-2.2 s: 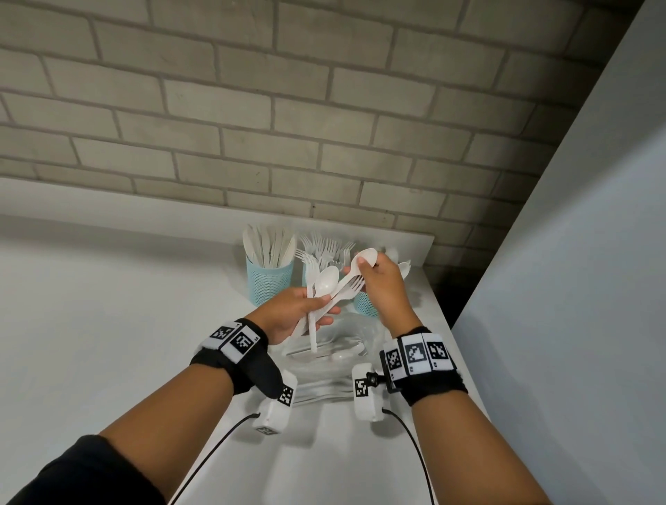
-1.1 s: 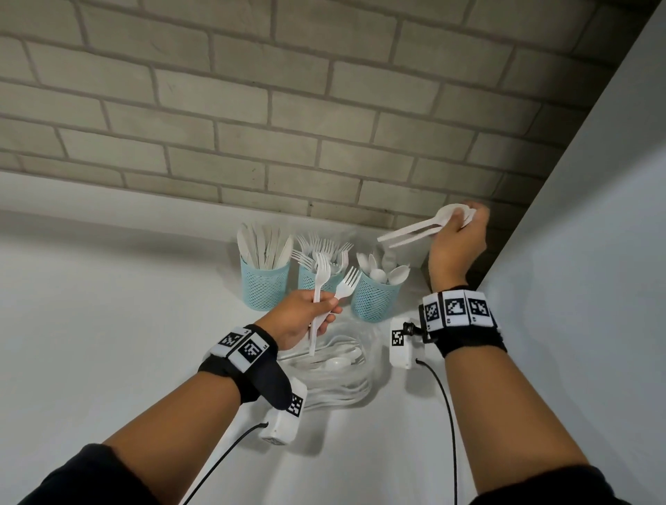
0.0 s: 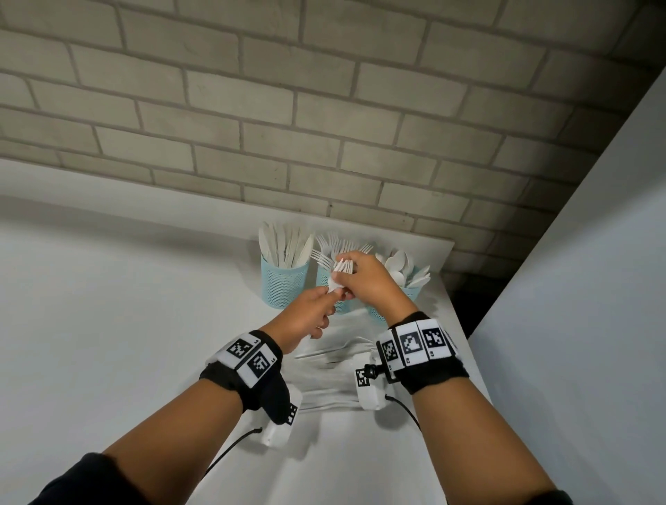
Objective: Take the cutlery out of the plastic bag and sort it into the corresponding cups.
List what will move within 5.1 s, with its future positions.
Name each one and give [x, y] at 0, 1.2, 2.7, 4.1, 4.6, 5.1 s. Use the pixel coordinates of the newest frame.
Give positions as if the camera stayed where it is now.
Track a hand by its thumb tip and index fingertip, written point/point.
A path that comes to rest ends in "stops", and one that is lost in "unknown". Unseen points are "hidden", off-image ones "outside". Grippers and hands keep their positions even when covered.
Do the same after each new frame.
clear plastic bag of cutlery: [331, 373] [316, 377] [339, 374] stops
white plastic spoon: hidden hidden [355, 362] [341, 308] [357, 305] [422, 258]
white plastic fork: hidden hidden hidden [327, 322] [342, 321] [343, 305]
left hand: [340, 286]/[346, 299] [289, 349]/[302, 338] [352, 363]/[335, 358] [350, 305]/[357, 312] [351, 296]/[365, 311] [343, 306]/[361, 298]
right hand: [333, 273]/[335, 258] [290, 250]/[283, 252] [383, 358]/[375, 327] [353, 291]/[358, 274] [381, 271]/[381, 271] [451, 228]/[448, 231]

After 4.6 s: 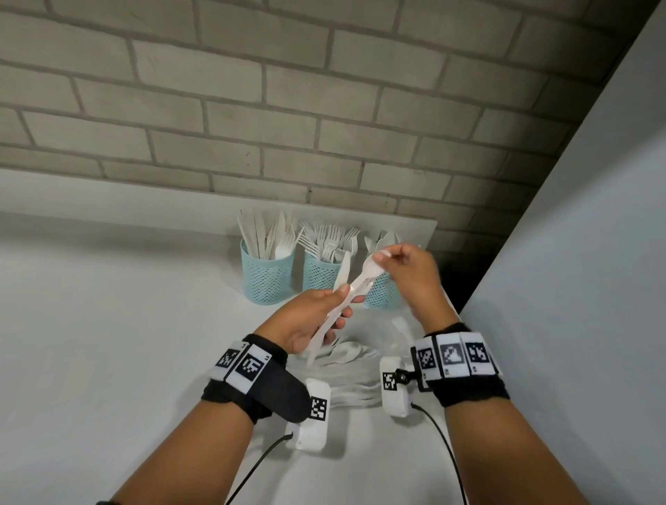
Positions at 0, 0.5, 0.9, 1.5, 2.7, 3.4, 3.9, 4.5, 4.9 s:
clear plastic bag of cutlery: [349, 370] [349, 370] [349, 370] [349, 370] [349, 370] [332, 371] [330, 374] [331, 373] [338, 369]
white plastic spoon: [354, 292] [416, 236] hidden hidden hidden hidden hidden hidden hidden
white plastic fork: [339, 310] [338, 293] [332, 295] [363, 205] hidden hidden hidden hidden hidden
white plastic knife: [331, 304] [327, 298] [317, 304] [289, 282] [329, 229] [315, 194] hidden hidden hidden
white plastic fork: [285, 247] [285, 247] [285, 247] [285, 247] [285, 247] [285, 247] [282, 246] [287, 226] [375, 185]
left hand: [347, 282]/[363, 297] [339, 294]/[358, 284] [334, 296]/[349, 291] [296, 260]/[318, 263] [289, 270]/[306, 270] [300, 314]/[301, 310] [303, 331]/[306, 323] [301, 330]/[303, 322] [306, 336]/[310, 326]
right hand: [375, 253]/[376, 254] [445, 202]/[440, 206] [371, 231]/[375, 216] [398, 169]/[385, 168] [358, 183]/[355, 178] [355, 169]/[349, 162] [280, 221]/[271, 220] [308, 195]/[302, 171] [409, 156]/[400, 144]

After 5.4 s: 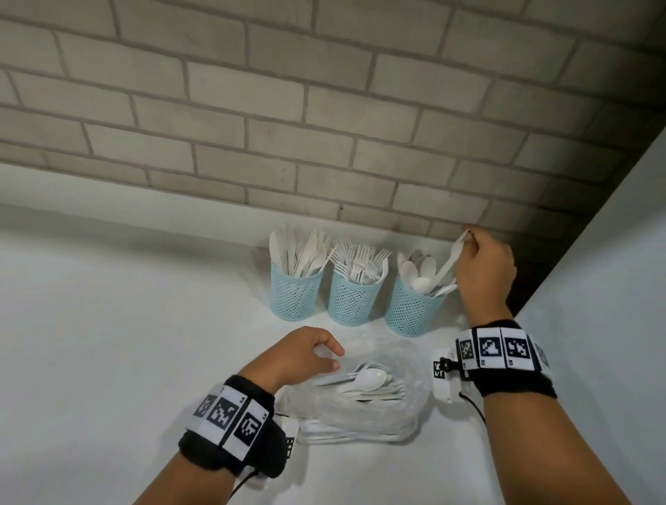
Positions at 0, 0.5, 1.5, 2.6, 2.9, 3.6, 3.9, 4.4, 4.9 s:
white plastic fork: [447, 266] [452, 255] [463, 231] [440, 251] [388, 240] hidden hidden hidden hidden
left hand: [340, 362]/[343, 353] [334, 355]/[335, 346] [341, 359]/[341, 352] [341, 363]/[342, 354] [340, 363]/[341, 354] [335, 362]/[336, 353] [332, 359]/[333, 352] [328, 358]/[329, 350] [332, 362]/[333, 354]
right hand: [473, 236]/[467, 227] [356, 231]/[358, 220] [495, 198]/[497, 196] [463, 217]/[466, 208] [414, 205]/[415, 197] [332, 254]/[345, 230] [324, 273]/[345, 226] [343, 235]/[350, 221] [345, 260]/[351, 232]

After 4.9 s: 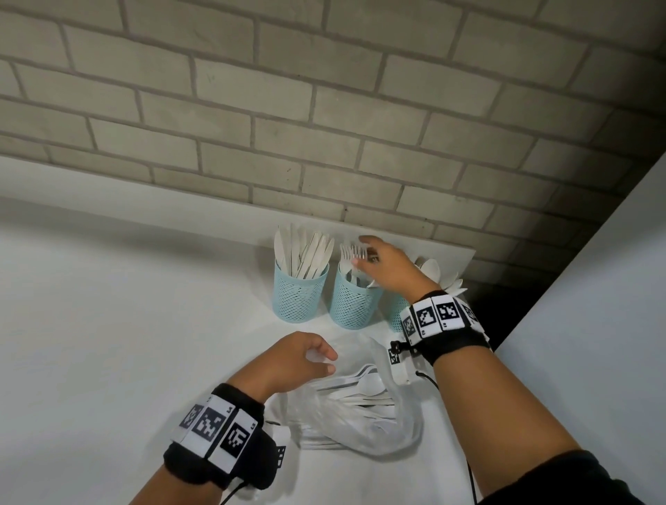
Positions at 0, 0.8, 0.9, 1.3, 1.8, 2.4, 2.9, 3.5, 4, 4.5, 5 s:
bunch of white plastic forks: hidden hidden hidden hidden hidden [373, 336] [366, 336] [359, 335] [398, 258] [379, 257] hidden
white plastic spoon: hidden hidden hidden hidden [370, 392] [354, 341] [349, 335] [346, 337] [331, 329] [322, 320] [324, 318]
left hand: [336, 367]/[337, 358] [342, 380]/[341, 337] [354, 377]/[355, 343] [373, 405]/[359, 368] [371, 406]/[351, 386] [371, 333]/[376, 347] [368, 313]/[381, 325] [365, 321]/[373, 329] [347, 303]/[358, 311] [329, 293]/[351, 305] [333, 301]/[348, 300]
right hand: [350, 263]/[357, 235] [371, 382]/[368, 371] [375, 391]/[369, 367] [400, 415]/[391, 343] [402, 394]/[400, 328] [402, 333]/[400, 302] [377, 302]/[376, 296] [372, 300]/[370, 282] [426, 231]/[424, 219] [389, 239]/[379, 240] [410, 234]/[404, 216]

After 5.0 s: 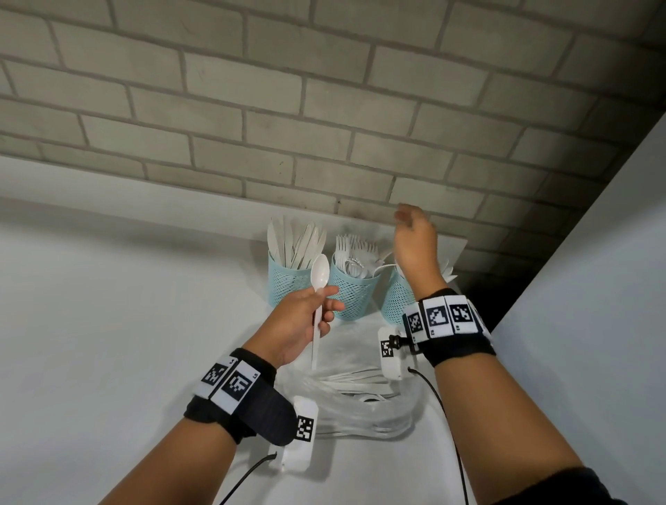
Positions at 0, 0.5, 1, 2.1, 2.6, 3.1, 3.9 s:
clear plastic bag of cutlery: [356, 387] [356, 387] [366, 389] [358, 395] [365, 381] [362, 396] [373, 396]
white plastic spoon: [317, 306] [361, 287] [439, 261] hidden hidden hidden hidden
left hand: [326, 289]/[340, 287] [354, 299]/[369, 305] [368, 366]/[364, 357] [358, 433]/[352, 377] [358, 386]/[352, 358] [355, 391]/[345, 383] [370, 368]/[343, 380]
right hand: [400, 223]/[395, 205] [367, 258]/[363, 243] [459, 235]/[450, 235] [397, 388]/[376, 336] [422, 371]/[391, 333] [410, 386]/[395, 345] [396, 375]/[401, 335]

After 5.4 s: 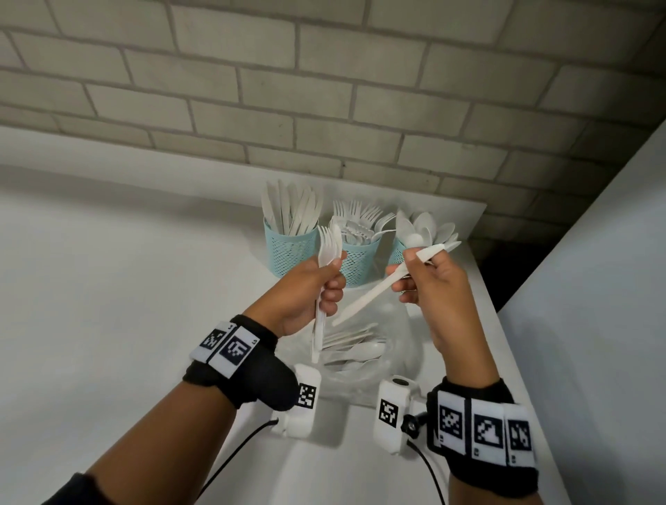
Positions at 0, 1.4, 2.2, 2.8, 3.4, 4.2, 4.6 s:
clear plastic bag of cutlery: [359, 352] [359, 352] [359, 352] [359, 352] [359, 352] [348, 360] [342, 358]
bunch of white plastic knives: [387, 283] [360, 292] [342, 211] [294, 209] hidden hidden hidden
white plastic fork: [324, 286] [326, 286] [288, 265] [261, 269] [300, 262] [361, 222] hidden
left hand: [340, 260]/[350, 255] [341, 268]/[351, 263] [295, 240]/[309, 243] [262, 242]/[278, 244] [302, 246]/[317, 246] [348, 359]/[348, 325] [347, 361]/[339, 332]
right hand: [409, 252]/[403, 252] [371, 257]/[370, 255] [348, 179]/[344, 177] [288, 198]/[301, 204] [283, 226]/[293, 212] [365, 213]/[362, 207] [355, 263]/[361, 268]

